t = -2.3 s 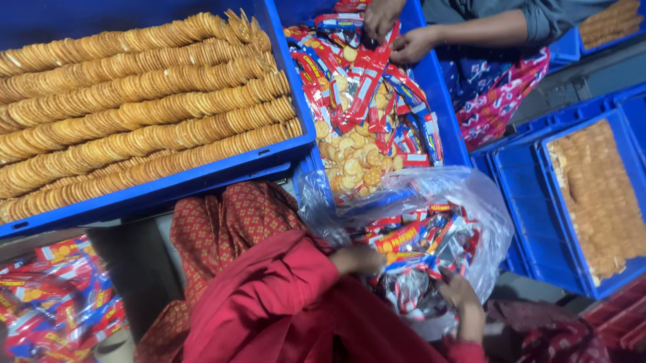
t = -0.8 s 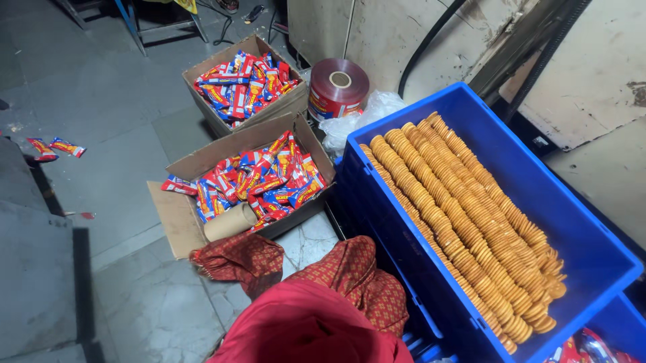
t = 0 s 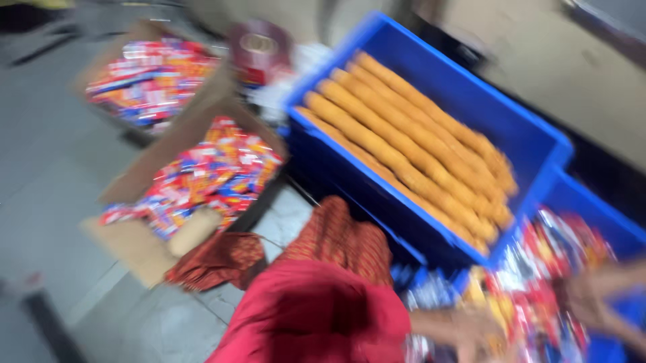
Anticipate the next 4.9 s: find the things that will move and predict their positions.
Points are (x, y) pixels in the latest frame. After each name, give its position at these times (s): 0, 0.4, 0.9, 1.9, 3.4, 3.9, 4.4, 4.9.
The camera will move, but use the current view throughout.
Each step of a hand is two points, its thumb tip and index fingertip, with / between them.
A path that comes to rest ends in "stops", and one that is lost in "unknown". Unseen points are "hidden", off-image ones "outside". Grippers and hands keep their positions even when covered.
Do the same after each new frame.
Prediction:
small stack of round crackers: hidden (498, 314) (499, 302) (500, 162) hidden hidden hidden hidden
red and blue cracker wrapper: hidden hidden hidden hidden hidden (541, 273) (498, 275) (493, 278)
left hand: (447, 237)/(454, 212) (487, 322)/(511, 296) (490, 307)/(510, 296) (511, 179)/(500, 171) (465, 236)/(480, 215) (428, 245)/(440, 228) (428, 251)/(439, 238) (428, 254)/(438, 243)
right hand: (495, 255)/(481, 244) (532, 322)/(511, 307) (520, 317)/(493, 295) (469, 299)/(468, 300) (492, 277)/(512, 274) (537, 300)/(533, 301) (501, 292)/(508, 296) (505, 294)/(503, 291)

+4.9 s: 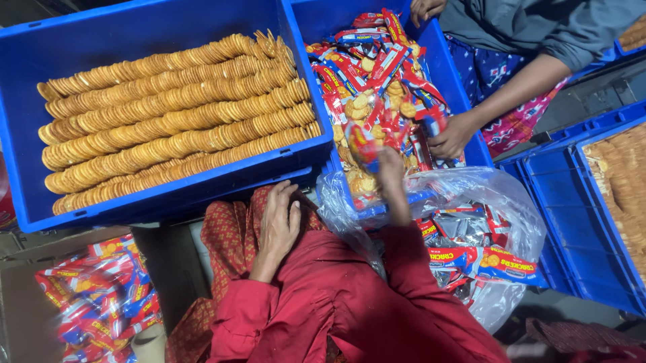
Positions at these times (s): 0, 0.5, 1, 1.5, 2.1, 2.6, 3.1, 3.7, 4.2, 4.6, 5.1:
red and blue cracker wrapper: (363, 144) (402, 159) (431, 267) hidden hidden hidden hidden hidden hidden hidden hidden
small stack of round crackers: hidden hidden hidden hidden hidden (383, 133) hidden hidden (430, 141) (431, 170) (382, 173)
left hand: (296, 201)/(293, 185) (302, 206)/(302, 190) (316, 204)/(318, 189) (333, 216)/(339, 208) (323, 216)/(329, 205) (320, 215)/(325, 205) (329, 213)/(335, 203) (385, 148)/(391, 138) (378, 149)/(387, 136) (368, 162)/(376, 154) (372, 179)/(378, 155)
right hand: (379, 147)/(378, 144) (412, 168)/(413, 173) (469, 253)/(478, 258) (372, 163)/(382, 152) (371, 139)/(381, 116) (382, 135)/(391, 132) (392, 141)/(391, 122) (397, 149)/(396, 132) (427, 144)/(432, 136) (423, 171)/(436, 165) (395, 170)/(377, 167)

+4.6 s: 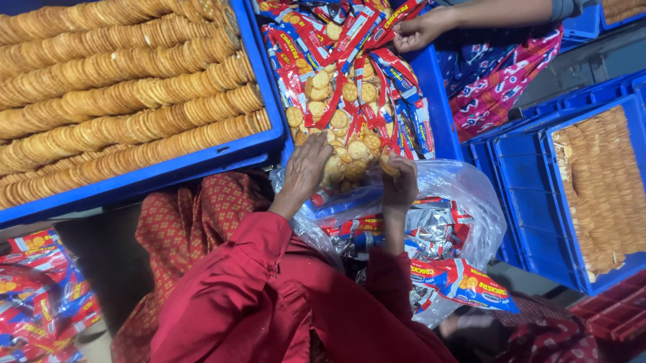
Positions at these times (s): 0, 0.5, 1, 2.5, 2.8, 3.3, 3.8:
small stack of round crackers: (389, 166) (336, 169) (321, 176) hidden hidden (305, 175) (318, 167)
handful of round crackers: hidden hidden (306, 89) (311, 77) (313, 80) (318, 107) hidden
left hand: (318, 159)/(326, 150) (323, 179)/(330, 152) (319, 182)/(320, 164) (312, 196)/(318, 171) (313, 179)/(318, 172) (309, 186)/(311, 177) (318, 180)/(307, 153)
right hand: (381, 167)/(394, 161) (351, 165)/(331, 160) (359, 141)/(370, 136) (311, 77)/(323, 76) (303, 92)/(320, 79) (311, 113)/(323, 94) (338, 164)/(324, 148)

